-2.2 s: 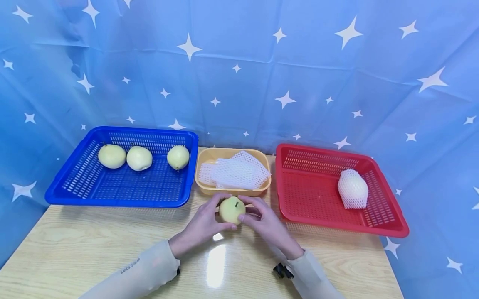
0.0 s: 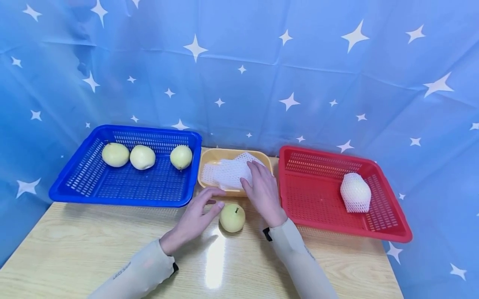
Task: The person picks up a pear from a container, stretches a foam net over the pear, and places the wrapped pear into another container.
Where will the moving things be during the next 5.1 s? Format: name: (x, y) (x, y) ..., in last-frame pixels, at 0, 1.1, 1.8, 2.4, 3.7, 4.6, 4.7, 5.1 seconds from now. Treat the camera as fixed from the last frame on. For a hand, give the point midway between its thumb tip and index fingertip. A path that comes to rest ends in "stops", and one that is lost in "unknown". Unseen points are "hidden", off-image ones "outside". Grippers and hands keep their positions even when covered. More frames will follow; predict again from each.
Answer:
white foam net sleeve: (236, 174) (243, 178) (246, 192) (247, 208) (242, 197) (239, 212) (239, 212) (235, 215)
left hand: (230, 199) (229, 172) (231, 183) (236, 190) (230, 180) (231, 196) (230, 197) (228, 200)
right hand: (250, 170) (263, 182) (270, 180) (251, 176) (256, 181) (249, 202) stops

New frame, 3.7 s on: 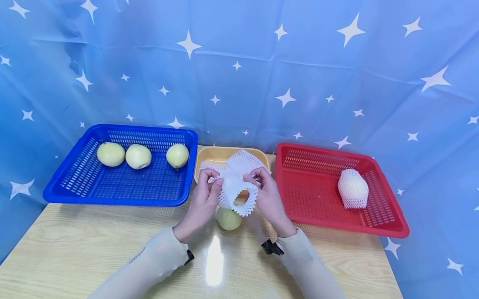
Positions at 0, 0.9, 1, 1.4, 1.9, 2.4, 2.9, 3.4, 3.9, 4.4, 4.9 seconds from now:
white foam net sleeve: (238, 195) (236, 210) (235, 211) (232, 213) (232, 212) (231, 213) stops
left hand: (226, 179) (227, 194) (227, 196) (224, 198) (223, 199) (221, 204) (219, 204) (220, 209) (224, 213) (235, 216) (235, 216)
right hand: (253, 178) (245, 200) (245, 200) (246, 201) (251, 200) (250, 203) (250, 207) (250, 207) (250, 211) (238, 220) (238, 218)

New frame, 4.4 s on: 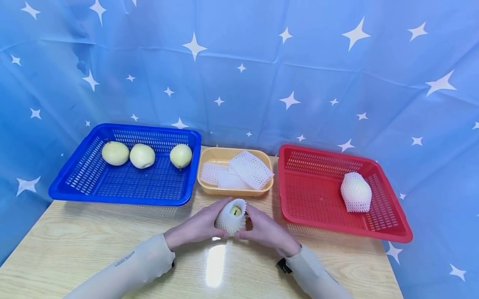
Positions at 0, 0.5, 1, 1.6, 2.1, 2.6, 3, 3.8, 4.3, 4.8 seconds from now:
pale yellow pear: (232, 218) (232, 218) (232, 202) (233, 197) (232, 193) (234, 192) (233, 188) (246, 184) stops
white foam net sleeve: (232, 218) (232, 217) (232, 203) (234, 198) (232, 194) (234, 194) (233, 189) (245, 187) stops
left hand: (236, 217) (237, 217) (237, 202) (238, 194) (238, 192) (239, 191) (236, 188) (238, 193) (235, 193) (240, 205)
right hand: (240, 221) (240, 219) (248, 203) (250, 205) (249, 208) (257, 196) (252, 183) stops

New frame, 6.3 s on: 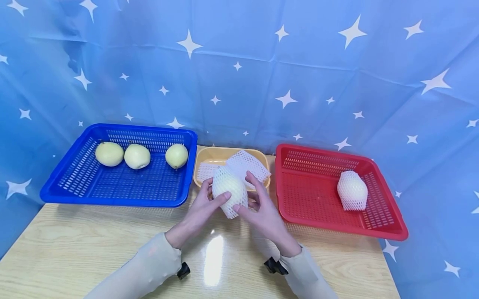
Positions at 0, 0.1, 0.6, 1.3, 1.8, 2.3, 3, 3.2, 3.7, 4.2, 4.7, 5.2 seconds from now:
pale yellow pear: (230, 189) (229, 189) (228, 189) (229, 188) (238, 186) (253, 184) (301, 174) (309, 169) (330, 175) (327, 182) (328, 184) (329, 189)
white foam net sleeve: (230, 192) (229, 192) (228, 191) (230, 191) (238, 189) (253, 187) (301, 177) (309, 172) (330, 179) (327, 184) (328, 187) (329, 190)
left hand: (230, 185) (229, 185) (227, 183) (231, 184) (228, 181) (239, 183) (284, 226) (289, 232) stops
right hand: (246, 188) (248, 188) (247, 194) (250, 182) (248, 182) (260, 179) (308, 170) (317, 167) (335, 174) (332, 181) (332, 183) (341, 172)

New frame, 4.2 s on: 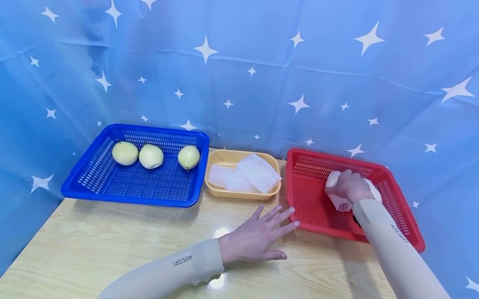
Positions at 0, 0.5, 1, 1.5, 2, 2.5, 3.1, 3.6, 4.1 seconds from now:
left hand: (300, 241) (301, 242) (301, 242) (285, 225) (249, 196) (207, 172) (189, 151) (192, 146) (197, 144)
right hand: (344, 188) (344, 190) (354, 179) (341, 178) (309, 186) (264, 195) (212, 206) (195, 213) (195, 215)

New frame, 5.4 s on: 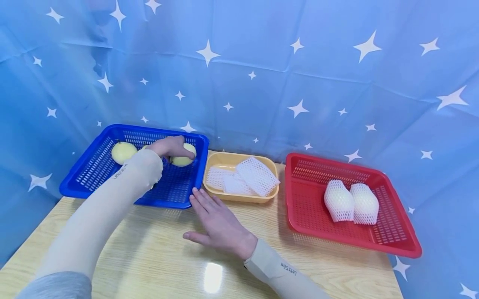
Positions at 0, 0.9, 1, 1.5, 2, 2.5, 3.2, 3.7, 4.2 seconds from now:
pale yellow pear: (183, 154) (200, 152) (204, 157) (224, 179) (230, 189) (235, 201) (240, 216) (237, 220) (237, 221)
left hand: (193, 153) (210, 146) (215, 150) (236, 171) (240, 180) (243, 191) (234, 199) (235, 203) (234, 204)
right hand: (193, 215) (233, 191) (236, 190) (244, 188) (240, 196) (241, 202) (243, 215) (241, 219) (241, 218)

